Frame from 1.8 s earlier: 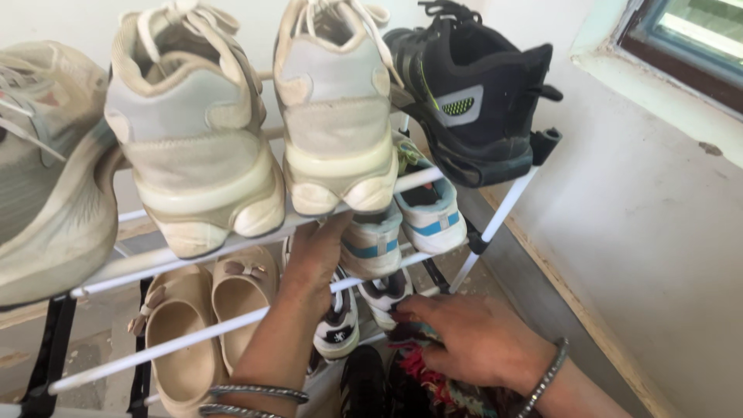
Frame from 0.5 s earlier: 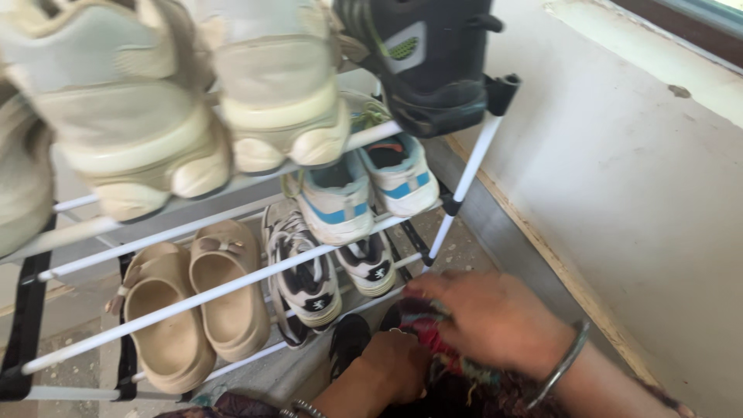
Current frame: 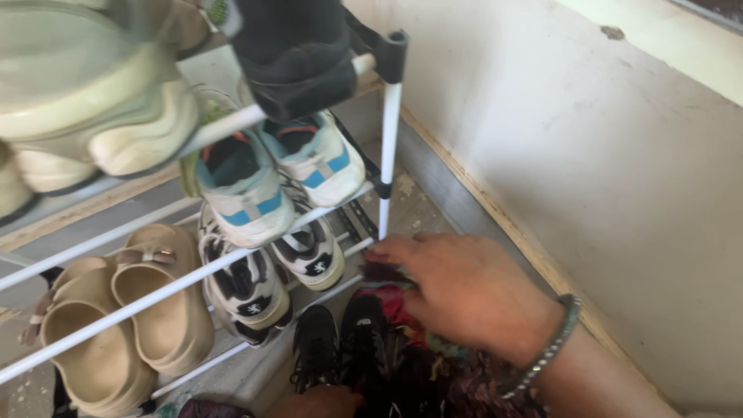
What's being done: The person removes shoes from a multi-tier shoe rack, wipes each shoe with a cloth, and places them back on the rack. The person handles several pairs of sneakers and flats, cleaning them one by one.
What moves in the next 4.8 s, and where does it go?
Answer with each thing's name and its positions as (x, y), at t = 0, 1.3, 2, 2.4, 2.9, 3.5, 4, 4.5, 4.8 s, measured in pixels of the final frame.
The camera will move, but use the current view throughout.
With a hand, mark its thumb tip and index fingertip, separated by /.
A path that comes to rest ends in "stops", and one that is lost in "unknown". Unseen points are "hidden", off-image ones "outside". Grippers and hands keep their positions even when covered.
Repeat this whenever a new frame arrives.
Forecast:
black sneaker with red heel: (365, 337) (357, 357) outside outside outside outside outside outside outside
red multicolored cloth: (401, 308) (403, 325) (362, 323) (182, 315) (134, 267) (74, 294) (132, 254) (100, 342) (166, 236)
left hand: (355, 413)/(359, 410) (342, 344)/(343, 344) outside/(235, 387) (10, 351)/(10, 306) (25, 305)/(23, 262) outside outside outside outside/(22, 270)
right hand: (397, 294)/(380, 260) (411, 318)/(366, 249) (357, 308)/(332, 251) (192, 304)/(171, 232) (126, 261)/(133, 218) (67, 288)/(50, 252) (123, 244)/(111, 213) (98, 331)/(82, 302) (159, 217)/(158, 187)

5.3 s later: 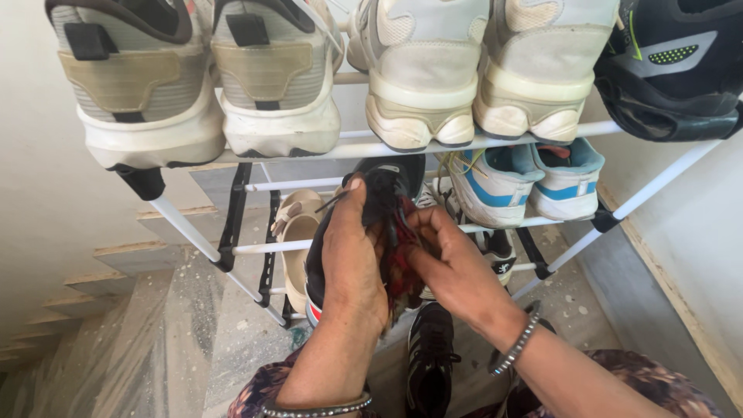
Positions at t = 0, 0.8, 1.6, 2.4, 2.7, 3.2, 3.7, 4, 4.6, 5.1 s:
black sneaker with red heel: (369, 221) (353, 218) (372, 237) (376, 220) (376, 222) (388, 243) (346, 246) (364, 250) (371, 215) (381, 222)
red multicolored cloth: (402, 255) (406, 247) (408, 237) (421, 187) (419, 233) (481, 201) (412, 211) (443, 233) (461, 215) (414, 335)
left hand: (354, 191)/(369, 176) (374, 243)/(371, 161) (355, 217)/(308, 201) (396, 224)/(364, 181) (383, 228)/(368, 191) (386, 261)/(374, 195) (369, 266)/(369, 169) (360, 268)/(352, 166) (367, 225)/(359, 181) (373, 202)/(355, 184)
right hand: (404, 248)/(400, 228) (388, 244)/(401, 212) (392, 229)/(399, 193) (418, 207)/(418, 190) (418, 257)/(413, 225) (481, 200)/(485, 174) (444, 238)/(418, 211) (459, 241)/(441, 214) (464, 225)/(463, 190) (417, 321)/(401, 293)

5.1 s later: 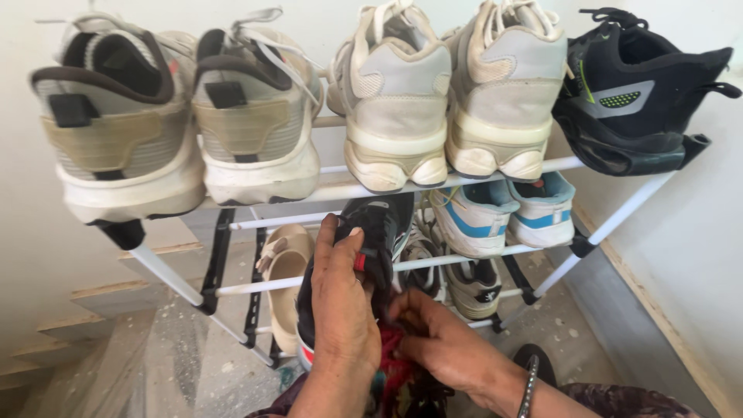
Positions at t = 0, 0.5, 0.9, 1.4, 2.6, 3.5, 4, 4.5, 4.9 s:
black sneaker with red heel: (362, 255) (362, 253) (357, 262) (355, 262) (365, 267) (362, 278) (393, 267) (410, 270) (402, 275)
red multicolored cloth: (401, 366) (410, 253) (382, 355) (402, 293) (409, 308) (423, 348) (480, 245) (421, 283) (456, 334)
left hand: (353, 237)/(336, 218) (372, 234)/(342, 216) (365, 243)/(339, 224) (400, 304)/(362, 217) (363, 263)/(328, 209) (347, 268)/(320, 226) (393, 299)/(367, 232) (402, 290)/(375, 236) (389, 285)/(358, 233)
right hand: (403, 352)/(386, 323) (405, 263)/(407, 235) (387, 344)/(373, 316) (399, 301)/(392, 275) (422, 313)/(414, 298) (447, 360)/(423, 348) (486, 262)/(491, 222) (437, 321)/(426, 282) (478, 349)/(459, 323)

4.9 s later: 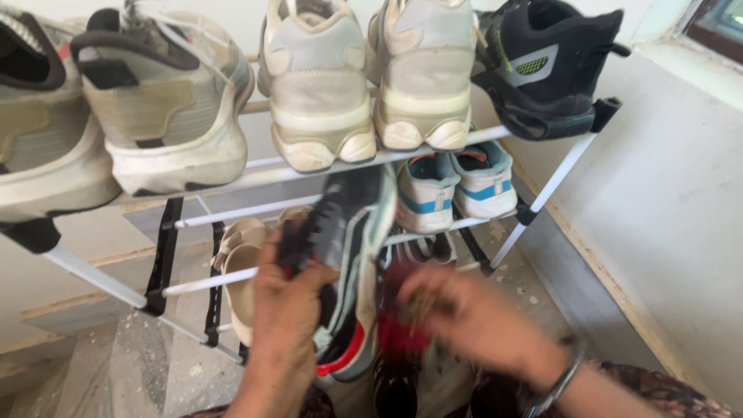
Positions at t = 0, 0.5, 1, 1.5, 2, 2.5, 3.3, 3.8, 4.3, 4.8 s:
black sneaker with red heel: (346, 261) (355, 262) (334, 264) (345, 255) (369, 272) (320, 257) (372, 302) (336, 261) (382, 285) (380, 287)
red multicolored cloth: (404, 313) (390, 250) (394, 248) (376, 294) (442, 217) (339, 383) (439, 193) (369, 285) (488, 207) (512, 250)
left hand: (332, 272)/(299, 224) (355, 274)/(324, 226) (328, 274)/(296, 225) (345, 276)/(317, 231) (364, 300)/(344, 249) (322, 286)/(292, 240) (353, 332)/(342, 268) (320, 301)/(302, 244) (346, 339)/(356, 277) (338, 283)/(299, 243)
right hand: (425, 325)/(406, 303) (377, 282)/(378, 241) (416, 277)/(402, 246) (384, 317)/(374, 297) (448, 229)/(445, 203) (370, 391)/(351, 368) (449, 194)/(453, 176) (390, 305)/(382, 286) (499, 190)/(486, 184) (501, 219)/(480, 211)

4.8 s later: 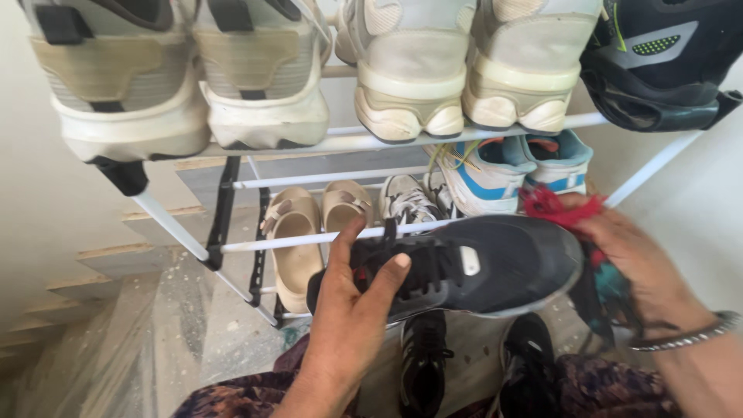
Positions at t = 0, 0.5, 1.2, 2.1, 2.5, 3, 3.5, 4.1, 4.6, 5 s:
black sneaker with red heel: (447, 269) (471, 316) (424, 280) (417, 238) (410, 221) (405, 211) (425, 216) (413, 201) (406, 199) (423, 187)
red multicolored cloth: (586, 250) (471, 246) (508, 269) (554, 249) (550, 263) (460, 257) (463, 244) (452, 233) (448, 216) (483, 217)
left hand: (405, 258)/(363, 212) (471, 353)/(498, 233) (418, 302)/(431, 186) (393, 239)/(373, 181) (342, 208)/(339, 196) (367, 171)/(341, 139) (401, 146)/(389, 115) (390, 184)/(387, 152) (401, 225)/(366, 164) (428, 219)/(401, 150)
right hand: (579, 215)/(554, 203) (484, 261)/(462, 224) (516, 305)/(492, 264) (558, 283)/(539, 224) (558, 290)/(535, 236) (447, 267)/(433, 210) (456, 260)/(449, 188) (440, 242)/(440, 162) (438, 237)/(434, 159) (477, 237)/(474, 160)

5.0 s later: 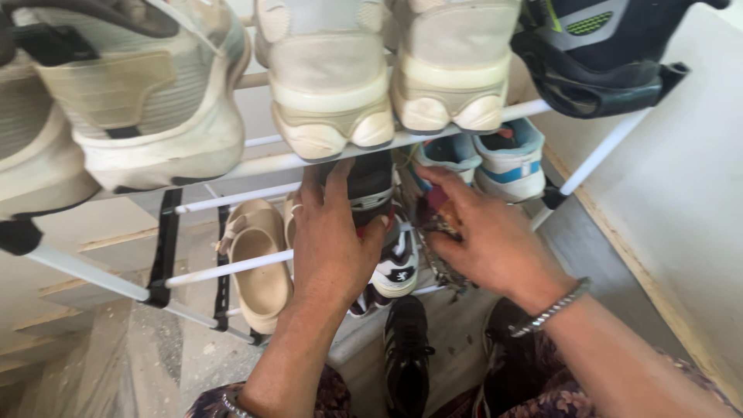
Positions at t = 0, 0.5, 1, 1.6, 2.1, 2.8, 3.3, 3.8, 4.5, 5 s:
black sneaker with red heel: (369, 195) (365, 198) (181, 234) (169, 238) stops
black sneaker with red heel: (509, 348) (509, 348) (509, 348) (509, 348) (509, 348) (509, 348) (509, 348) (500, 367) (460, 417) (360, 279)
red multicolored cloth: (435, 221) (514, 254) (419, 248) (382, 261) (367, 239) (469, 262) hidden hidden outside (419, 320)
left hand: (381, 227)/(343, 158) (381, 224)/(372, 172) (214, 261)/(189, 210) (268, 255)/(257, 216) (309, 271)/(306, 231) (441, 341)/(447, 299) (459, 365)/(462, 314) (407, 360)/(407, 306) outside/(446, 282) (310, 273)/(299, 207)
right hand: (431, 241)/(421, 161) (504, 271)/(490, 212) (420, 272)/(400, 218) (376, 273)/(359, 222) (361, 253)/(346, 200) (470, 285)/(447, 239) (506, 399)/(490, 375) outside (622, 394)/(560, 373) (404, 297)/(415, 312)

